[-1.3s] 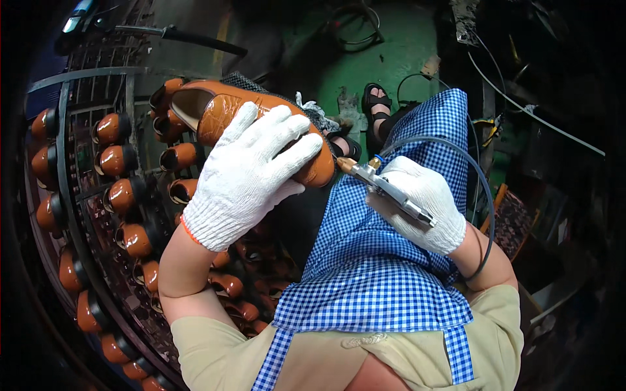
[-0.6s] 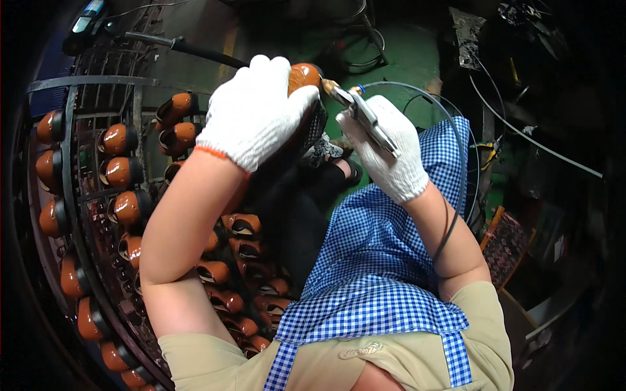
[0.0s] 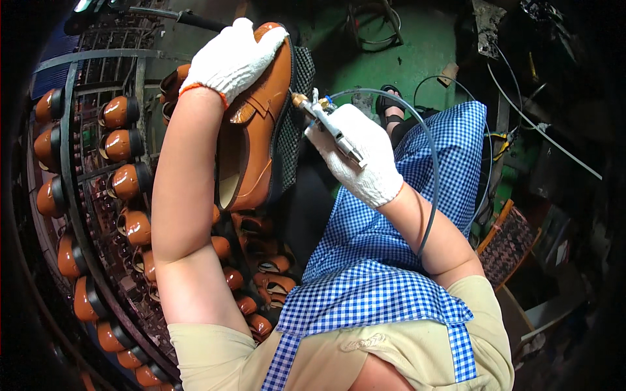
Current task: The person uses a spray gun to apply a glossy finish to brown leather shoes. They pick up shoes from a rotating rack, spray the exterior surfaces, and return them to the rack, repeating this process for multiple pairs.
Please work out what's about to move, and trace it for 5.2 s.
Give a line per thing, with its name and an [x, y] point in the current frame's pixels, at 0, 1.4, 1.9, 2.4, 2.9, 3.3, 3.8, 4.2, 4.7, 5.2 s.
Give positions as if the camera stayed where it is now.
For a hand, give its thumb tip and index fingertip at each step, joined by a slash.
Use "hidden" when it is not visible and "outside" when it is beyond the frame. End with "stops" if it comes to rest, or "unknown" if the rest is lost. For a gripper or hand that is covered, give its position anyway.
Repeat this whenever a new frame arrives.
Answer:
metal spray gun: [329, 128] [364, 126] [329, 155] [386, 148] [362, 174] [361, 170] [351, 162] [371, 144] [345, 98] [316, 72]
brown leather loafer: [256, 122] [172, 188] [204, 198] [243, 160] [238, 149] [240, 147] [241, 142] [244, 142] [202, 269] [226, 362]
black textured swivel platform: [294, 117] [289, 88] stops
left hand: [281, 33]/[243, 36] [153, 200]/[173, 166] [245, 202]/[245, 208] [283, 173]/[278, 163] [282, 174]/[273, 162] [282, 175]/[273, 161] [280, 175]/[275, 163] [280, 171]/[271, 150] [242, 301]/[224, 273] [254, 383]/[246, 374]
right hand: [310, 138]/[315, 124] [348, 142]/[348, 123] [314, 174]/[313, 146] [373, 155]/[375, 146] [338, 186]/[340, 170] [340, 184]/[348, 177] [331, 174]/[335, 163] [353, 149]/[359, 138] [332, 116]/[335, 99] [302, 84]/[307, 67]

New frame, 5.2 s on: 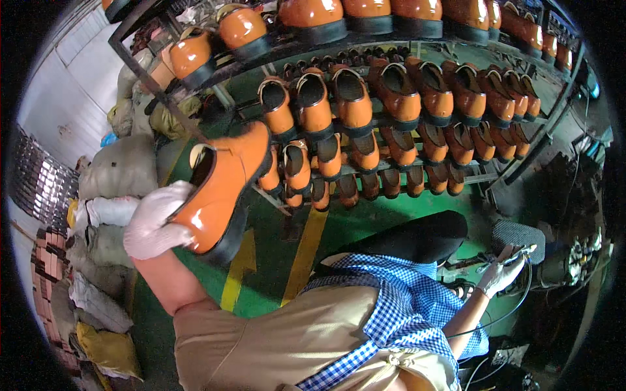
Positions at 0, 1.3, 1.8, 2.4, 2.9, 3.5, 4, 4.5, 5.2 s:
metal spray gun: [516, 254] [519, 279] [517, 277] [515, 279] [517, 278] [518, 280] [517, 279] [518, 281] [521, 288]
brown leather loafer: [223, 188] [227, 114] [226, 111] [221, 113] [221, 113] [221, 113] [223, 104] [223, 112] [224, 185]
left hand: [190, 242]/[195, 219] [218, 123]/[213, 113] [226, 127]/[212, 111] [238, 148]/[231, 135] [252, 170]/[242, 162] [219, 160]/[212, 154] [241, 120]/[233, 98] [219, 123]/[210, 95] [157, 188]/[156, 149]
right hand: [510, 245]/[518, 246] [515, 268]/[529, 273] [513, 265]/[524, 271] [514, 265]/[525, 271] [514, 264]/[524, 271] [514, 265]/[525, 271] [513, 266]/[524, 272] [514, 268]/[524, 274] [516, 275]/[524, 279]

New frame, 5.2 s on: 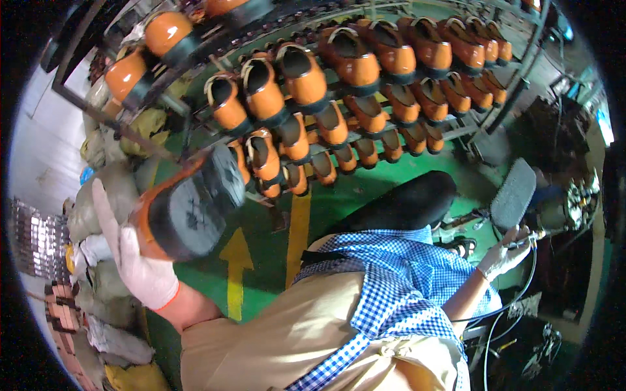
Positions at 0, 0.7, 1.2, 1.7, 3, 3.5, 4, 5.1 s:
metal spray gun: [523, 240] [512, 260] [468, 247] [481, 263] [496, 272] [497, 266] [516, 247] [511, 243]
brown leather loafer: [188, 205] [499, 195] [523, 214] [531, 206] [542, 220] [527, 209] [545, 222] [514, 219]
left hand: [124, 226]/[116, 188] [488, 200]/[505, 160] [503, 232]/[531, 222] [505, 223]/[529, 212] [498, 225]/[529, 216] [477, 205]/[507, 186] [488, 226]/[529, 222] [453, 179]/[471, 132]
right hand: [515, 228]/[524, 231] [509, 251]/[513, 239] [466, 250]/[470, 249] [480, 257]/[479, 256] [491, 264]/[497, 262] [488, 257]/[495, 256] [504, 239]/[515, 238] [505, 230]/[507, 229]

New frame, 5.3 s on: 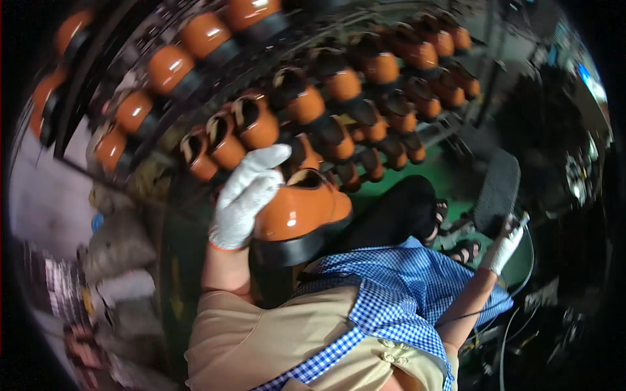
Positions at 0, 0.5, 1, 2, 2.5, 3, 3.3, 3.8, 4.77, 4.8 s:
metal spray gun: [516, 225] [529, 208] [531, 210] [532, 214] [528, 219] [502, 219] [499, 222] [494, 244] [489, 241] [488, 240]
brown leather loafer: [298, 215] [172, 215] [176, 179] [162, 174] stops
brown leather loafer: [199, 156] [199, 156] [199, 156] [187, 145] [165, 204] [468, 170] [516, 172] [532, 180] [543, 203] [543, 202]
left hand: [268, 187]/[274, 154] [181, 216]/[184, 203] [187, 174]/[188, 159] [214, 159]/[202, 142] [146, 228]/[150, 206] [413, 196]/[419, 177] [471, 205]/[482, 197] [468, 221]/[478, 209] [478, 230]/[488, 215] [478, 230]/[489, 215]
right hand: [509, 217]/[517, 212] [521, 200]/[522, 201] [520, 202]/[532, 200] [522, 204]/[534, 202] [514, 211]/[534, 206] [491, 208]/[503, 205] [483, 214]/[492, 213] [481, 236]/[487, 239] [480, 231]/[481, 230] [479, 232]/[481, 233]

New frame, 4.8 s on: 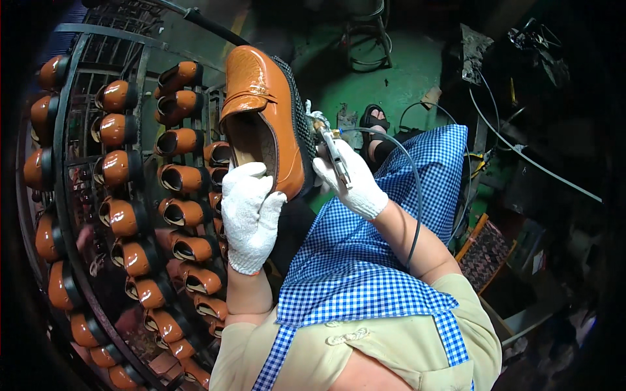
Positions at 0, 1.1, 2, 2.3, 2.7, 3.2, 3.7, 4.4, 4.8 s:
metal spray gun: [332, 152] [345, 180] [351, 197] [367, 198] [386, 178] [365, 94] [323, 131] [358, 184] [385, 202]
brown leather loafer: [264, 122] [254, 122] [259, 123] [263, 123] [279, 117] [284, 90] [257, 118] [260, 131] [264, 126]
black textured swivel platform: [298, 117] [292, 116] [297, 119] [296, 115] [302, 101] [305, 111] [296, 103] stops
left hand: [282, 196]/[270, 180] [241, 211]/[247, 203] [249, 206]/[262, 197] [259, 197]/[275, 185] [291, 157]/[319, 124] [302, 48]/[287, 27] [205, 105]/[199, 82] [262, 203]/[272, 184] [289, 192]/[318, 167]
right hand: [313, 165]/[320, 156] [332, 194]/[332, 183] [332, 210]/[338, 198] [348, 212]/[354, 202] [366, 184]/[373, 179] [344, 102]/[350, 97] [307, 140]/[310, 124] [343, 196]/[350, 187] [371, 216]/[373, 205]

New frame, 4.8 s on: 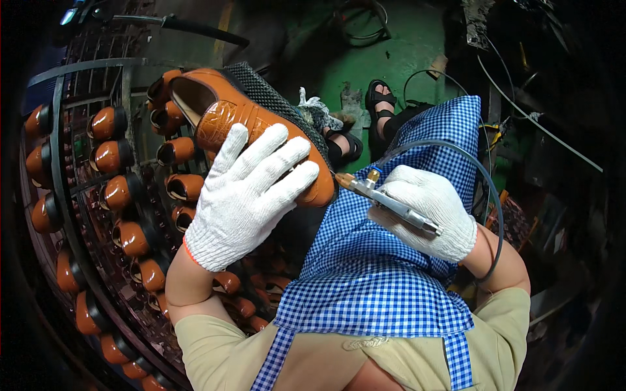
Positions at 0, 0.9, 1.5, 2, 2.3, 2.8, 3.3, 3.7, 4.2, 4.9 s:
metal spray gun: [387, 200] [341, 85] [326, 135] [318, 202] [372, 145] [346, 73] [335, 28] [332, 18] [338, 21] [339, 48]
brown leather loafer: [249, 132] [254, 115] [246, 125] [243, 124] [243, 125] [234, 156] [221, 337] [196, 321] [197, 326] [197, 326]
brown leather loafer: [196, 346] [196, 346] [196, 346] [196, 346] [196, 346] [196, 346] [196, 346] [196, 346] [178, 331] [178, 325]
black textured swivel platform: [274, 101] [286, 130] [284, 117] [278, 112] [260, 80] stops
left hand: [283, 199]/[307, 171] [282, 45]/[243, 43] [255, 41]/[213, 48] [249, 42]/[211, 45] [212, 69]/[196, 66] [268, 236]/[252, 225] [283, 375]/[264, 378] [211, 326]/[207, 327] [200, 300]/[187, 299] [225, 354]/[213, 356]
right hand: [372, 217]/[375, 205] [320, 97]/[326, 89] [309, 148]/[310, 133] [303, 209]/[309, 196] [359, 155]/[364, 144] [331, 85]/[334, 78] [318, 39]/[328, 15] [317, 32]/[322, 6] [319, 33]/[331, 5] [321, 58]/[325, 31]

